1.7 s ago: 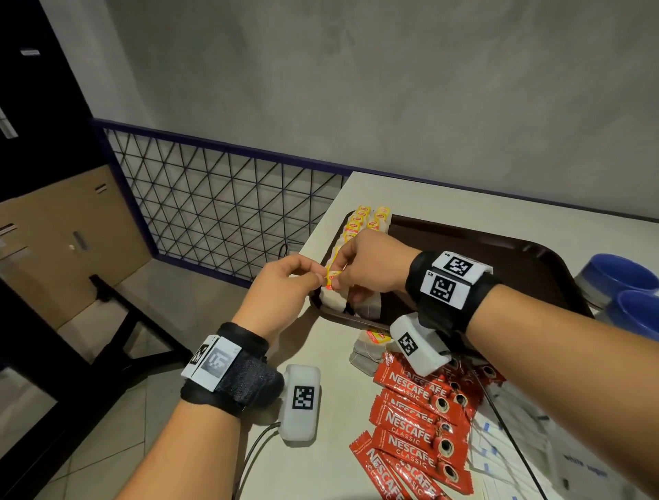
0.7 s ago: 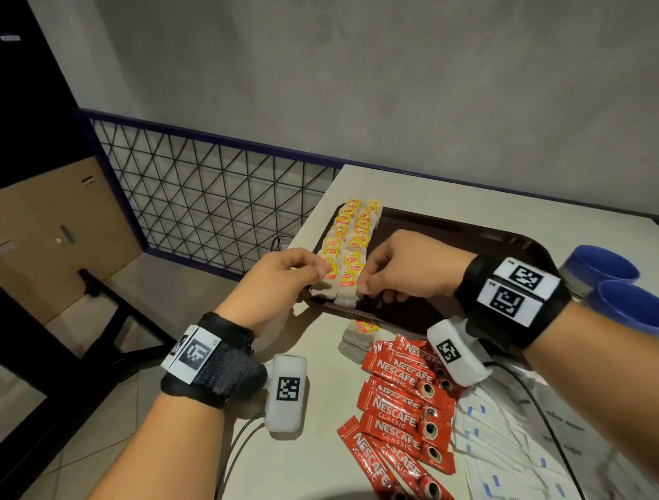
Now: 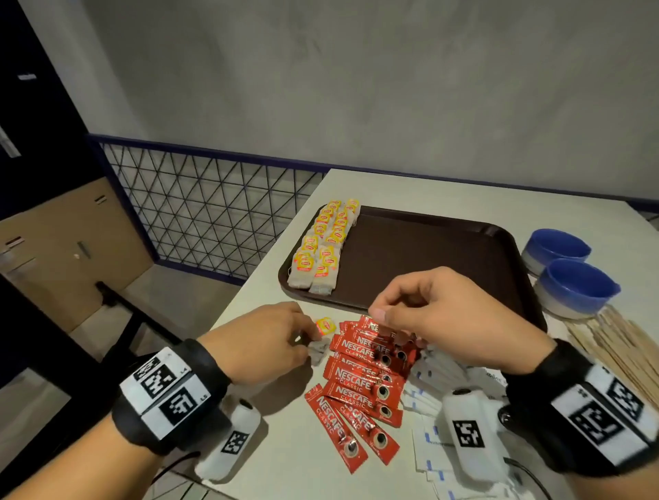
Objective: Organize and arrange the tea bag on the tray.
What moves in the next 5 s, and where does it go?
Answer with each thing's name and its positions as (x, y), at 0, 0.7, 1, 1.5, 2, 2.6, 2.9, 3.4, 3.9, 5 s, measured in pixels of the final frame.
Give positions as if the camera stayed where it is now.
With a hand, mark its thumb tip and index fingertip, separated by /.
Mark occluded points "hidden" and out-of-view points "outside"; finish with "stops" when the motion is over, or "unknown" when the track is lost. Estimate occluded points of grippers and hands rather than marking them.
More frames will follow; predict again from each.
white tea bag with yellow tag: hidden hidden hidden (299, 355) (326, 337) (320, 311) (346, 300) (353, 285) (340, 270) (355, 268)
white tea bag with yellow tag and loose string: (322, 335) (314, 355) (306, 356) (294, 316) (325, 293) (355, 289) (360, 303) (370, 291) (389, 271) (399, 261)
left hand: (316, 347)/(325, 340) (308, 373)/(297, 357) (299, 381)/(296, 362) (308, 348)/(294, 331) (326, 351)/(321, 319) (308, 308)/(310, 294) (324, 294)/(323, 290) (328, 273)/(327, 273) (325, 266)/(317, 267) (322, 287)/(332, 289)
right hand: (371, 310)/(373, 320) (355, 333)/(359, 343) (334, 350)/(335, 337) (310, 323)/(307, 312) (336, 280)/(342, 279) (359, 277)/(362, 258) (360, 275)/(350, 280) (366, 267)/(365, 274) (391, 247)/(389, 254) (405, 235)/(402, 244)

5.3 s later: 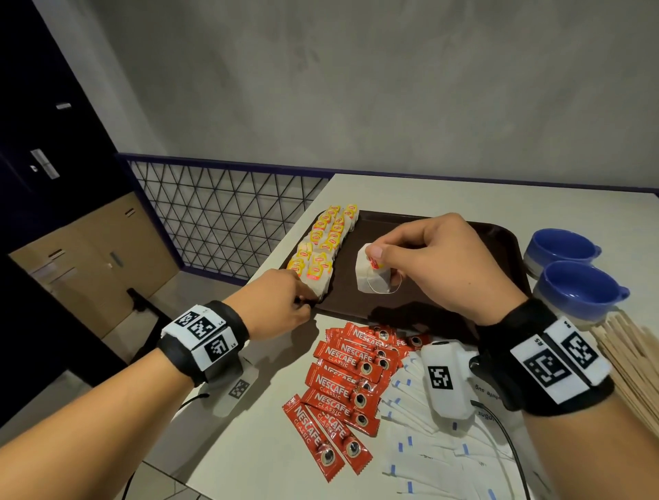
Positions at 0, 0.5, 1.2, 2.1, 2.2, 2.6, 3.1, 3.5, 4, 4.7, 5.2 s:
white tea bag with yellow tag and loose string: (373, 270) (369, 277) (377, 269) (349, 273) (346, 267) (337, 268) (315, 240) (344, 294) (320, 276) (346, 300) (338, 278)
left hand: (306, 305)/(310, 306) (304, 289)/(316, 290) (336, 293)/(337, 283) (342, 250)/(342, 254) (334, 245)/(336, 250) (324, 246)/(320, 255) (296, 220)/(294, 229) (339, 269)/(340, 273) (315, 255)/(318, 253) (343, 281)/(337, 288) (329, 252)/(332, 256)
right hand: (374, 244)/(369, 254) (371, 264)/(362, 261) (381, 255)/(371, 252) (367, 264)/(366, 248) (368, 258)/(366, 243) (373, 242)/(373, 247) (353, 298)/(355, 302) (366, 267)/(364, 272) (373, 258)/(357, 263) (363, 261)/(362, 253) (348, 268)/(352, 254)

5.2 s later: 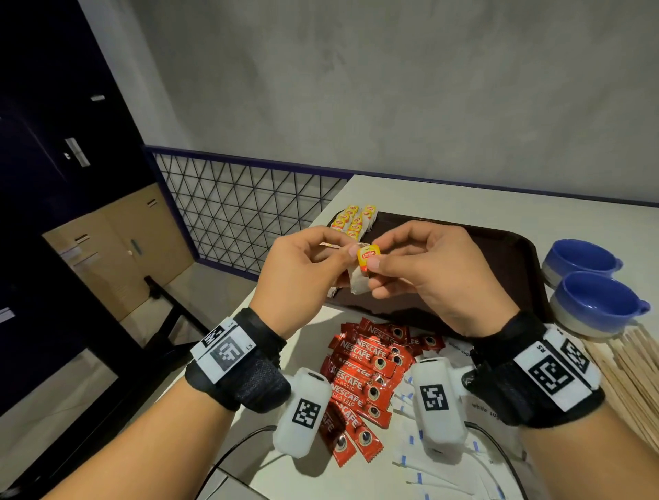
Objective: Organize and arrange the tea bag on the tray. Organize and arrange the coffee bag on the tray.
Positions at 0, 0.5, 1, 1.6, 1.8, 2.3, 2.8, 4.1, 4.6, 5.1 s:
white tea bag with yellow tag and loose string: (361, 272) (344, 257) (310, 276) (308, 279) stops
bunch of red Nescafe sachets: (361, 383) (361, 383) (361, 383) (352, 383) (353, 384) (353, 404) (358, 402) (329, 313) (319, 296) (333, 297)
left hand: (353, 247)/(355, 252) (334, 253)/(333, 242) (313, 268)/(310, 262) (312, 281)/(311, 277) (310, 284)/(313, 281) (324, 454)/(367, 318) (342, 432)/(367, 337) (342, 347)/(340, 314) (333, 328)/(323, 317) (379, 328)/(373, 322)
right hand: (370, 264)/(374, 251) (366, 268)/(377, 256) (370, 274)/(376, 271) (358, 353)/(381, 331) (348, 373)/(372, 346) (356, 398)/(368, 353) (355, 445)/(365, 360) (336, 334)/(335, 308) (322, 328)/(309, 272) (313, 242)/(298, 269)

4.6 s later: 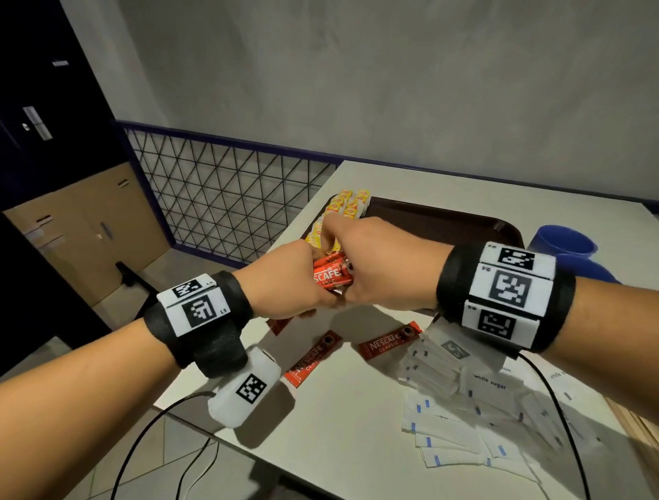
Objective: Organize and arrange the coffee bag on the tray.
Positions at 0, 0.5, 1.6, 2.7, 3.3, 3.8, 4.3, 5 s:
bunch of red Nescafe sachets: (332, 273) (354, 270) (313, 337) (307, 240) (364, 203) (365, 215) (330, 202) (320, 201)
red Nescafe sachet: (389, 341) (389, 341) (389, 341) (409, 209) (463, 178) (412, 179) (380, 183) (378, 186)
red Nescafe sachet: hidden hidden (386, 294) (379, 249) (391, 238) hidden hidden (345, 238)
left hand: (344, 306)/(335, 295) (396, 303)/(392, 296) (324, 362)/(303, 346) (324, 258)/(334, 267) (391, 204)/(395, 209) (397, 229)/(393, 230) (363, 207)/(361, 213) (349, 202)/(356, 207)
right hand: (335, 305)/(321, 250) (335, 217)/(316, 244) (382, 303)/(410, 316) (373, 244)/(380, 238) (400, 219)/(411, 225) (410, 201)/(393, 202) (401, 221)/(401, 213) (400, 207)/(402, 205)

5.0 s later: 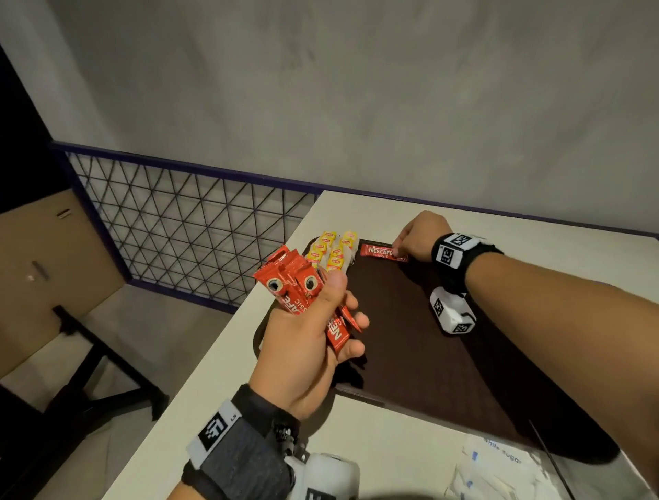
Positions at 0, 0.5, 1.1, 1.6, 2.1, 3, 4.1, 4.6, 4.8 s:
bunch of red Nescafe sachets: (298, 287) (294, 287) (310, 283) (324, 289) (281, 281) (284, 280) (303, 287) (325, 288) (331, 290)
red Nescafe sachet: (337, 330) (331, 332) (374, 304) (418, 321) (359, 302) (380, 258) (373, 258) stops
red Nescafe sachet: hidden hidden hidden hidden hidden hidden hidden (367, 295) (382, 294)
left hand: (341, 276)/(350, 279) (347, 290)/(344, 282) (360, 298)/(355, 283) (373, 306)/(368, 302) (338, 286)/(341, 278) (345, 289)/(328, 287) (344, 303)/(347, 295) (355, 306)/(371, 293) (366, 305)/(382, 296)
right hand: (397, 253)/(398, 250) (394, 237)/(403, 235) (380, 262)/(376, 250) (389, 253)/(385, 252) (376, 294)/(378, 281) (393, 258)/(390, 253) (376, 243)/(377, 245) (373, 274)/(367, 250) (388, 277)/(380, 252)

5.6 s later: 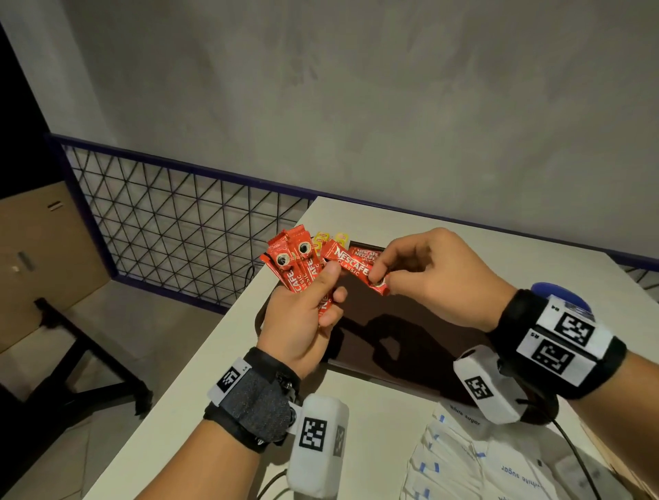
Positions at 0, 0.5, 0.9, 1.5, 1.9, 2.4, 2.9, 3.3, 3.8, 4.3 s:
bunch of red Nescafe sachets: (297, 264) (286, 262) (288, 262) (294, 264) (295, 263) (295, 264) (295, 265) (312, 263) (329, 274) (299, 262)
red Nescafe sachet: (356, 266) (366, 254) (371, 257) (367, 260) (367, 261) (363, 263) (365, 262) (371, 264) stops
red Nescafe sachet: hidden hidden hidden hidden hidden hidden hidden (341, 275) (386, 283) (375, 287)
left hand: (332, 264)/(334, 261) (327, 263)/(325, 264) (324, 265)/(325, 265) (332, 270)/(330, 266) (336, 271)/(331, 265) (335, 272)/(330, 264) (334, 268)/(332, 263) (337, 291)/(339, 282) (371, 294)/(364, 292) (347, 279)/(341, 276)
right hand: (380, 278)/(375, 282) (392, 267)/(393, 254) (392, 250)/(393, 247) (381, 267)/(384, 264) (378, 265)/(384, 259) (365, 267)/(363, 251) (370, 269)/(373, 262) (349, 214)/(351, 219) (398, 269)/(402, 249) (400, 295)/(395, 281)

